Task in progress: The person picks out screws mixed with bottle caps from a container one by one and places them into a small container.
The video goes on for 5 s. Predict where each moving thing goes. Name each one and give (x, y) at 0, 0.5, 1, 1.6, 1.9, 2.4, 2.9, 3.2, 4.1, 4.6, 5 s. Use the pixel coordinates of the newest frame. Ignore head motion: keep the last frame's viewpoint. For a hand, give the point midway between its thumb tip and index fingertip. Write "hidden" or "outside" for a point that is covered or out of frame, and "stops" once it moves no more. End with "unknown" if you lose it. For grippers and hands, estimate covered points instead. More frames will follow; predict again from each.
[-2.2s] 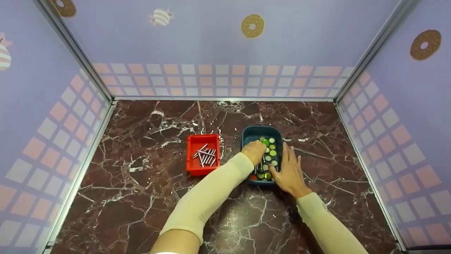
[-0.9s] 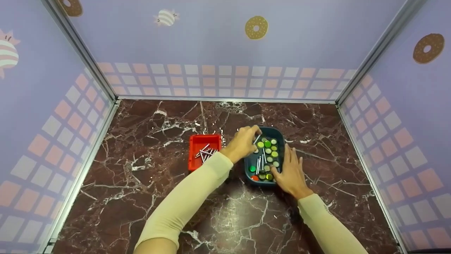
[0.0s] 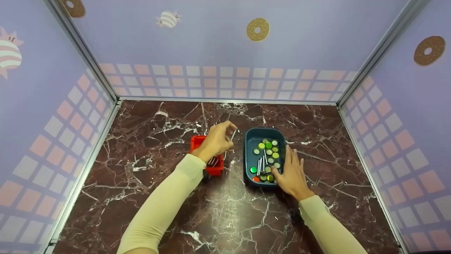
silver screw: (233, 135) (215, 138) (209, 143) (209, 146) stops
left hand: (230, 133) (213, 135) (206, 141) (206, 145) (208, 144) (211, 140) (218, 138) (224, 138) (258, 144) (269, 144) (268, 144)

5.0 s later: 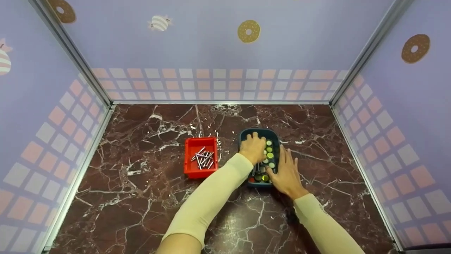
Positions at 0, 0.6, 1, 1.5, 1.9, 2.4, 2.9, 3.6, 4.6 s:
silver screw: hidden hidden hidden hidden hidden hidden (254, 161) (244, 154) (213, 146)
left hand: (262, 144) (262, 148) (262, 148) (259, 150) (254, 154) (253, 153) (258, 150) (246, 141) (215, 132)

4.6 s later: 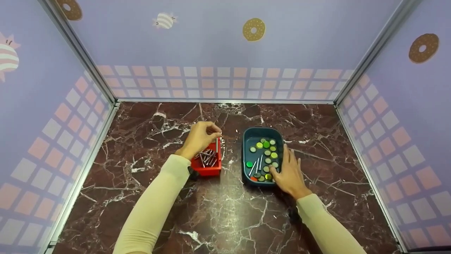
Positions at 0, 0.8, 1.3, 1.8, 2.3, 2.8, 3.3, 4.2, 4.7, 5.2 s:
silver screw: (217, 145) (203, 149) (202, 153) (204, 154) hidden hidden hidden hidden hidden hidden
left hand: (218, 131) (205, 137) (203, 139) (204, 142) (208, 137) (214, 132) (223, 129) (247, 137) (259, 144) (265, 149)

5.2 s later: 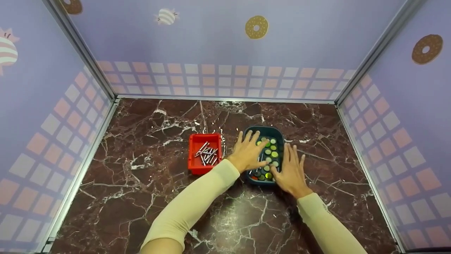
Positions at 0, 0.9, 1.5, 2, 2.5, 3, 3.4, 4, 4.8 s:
silver screw: hidden hidden hidden hidden hidden hidden (262, 147) (256, 142) (233, 138)
left hand: (265, 147) (265, 155) (261, 156) (264, 156) (264, 154) (260, 152) (260, 146) (255, 141) (231, 137)

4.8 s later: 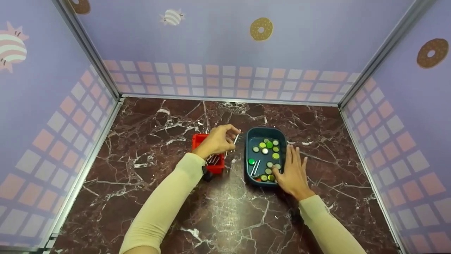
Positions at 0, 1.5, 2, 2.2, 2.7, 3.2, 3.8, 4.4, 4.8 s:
silver screw: (236, 139) (210, 145) (210, 146) hidden hidden hidden hidden hidden hidden
left hand: (234, 138) (207, 143) (209, 143) (210, 142) (216, 136) (231, 135) (253, 140) (264, 153) (264, 157)

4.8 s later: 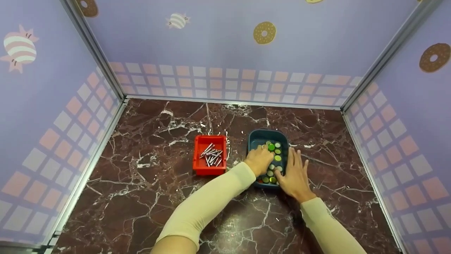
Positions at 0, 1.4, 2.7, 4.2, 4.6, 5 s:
silver screw: hidden hidden (261, 150) (222, 140) (211, 142) (209, 143)
left hand: (266, 159) (265, 162) (260, 148) (220, 138) (210, 140) (208, 141)

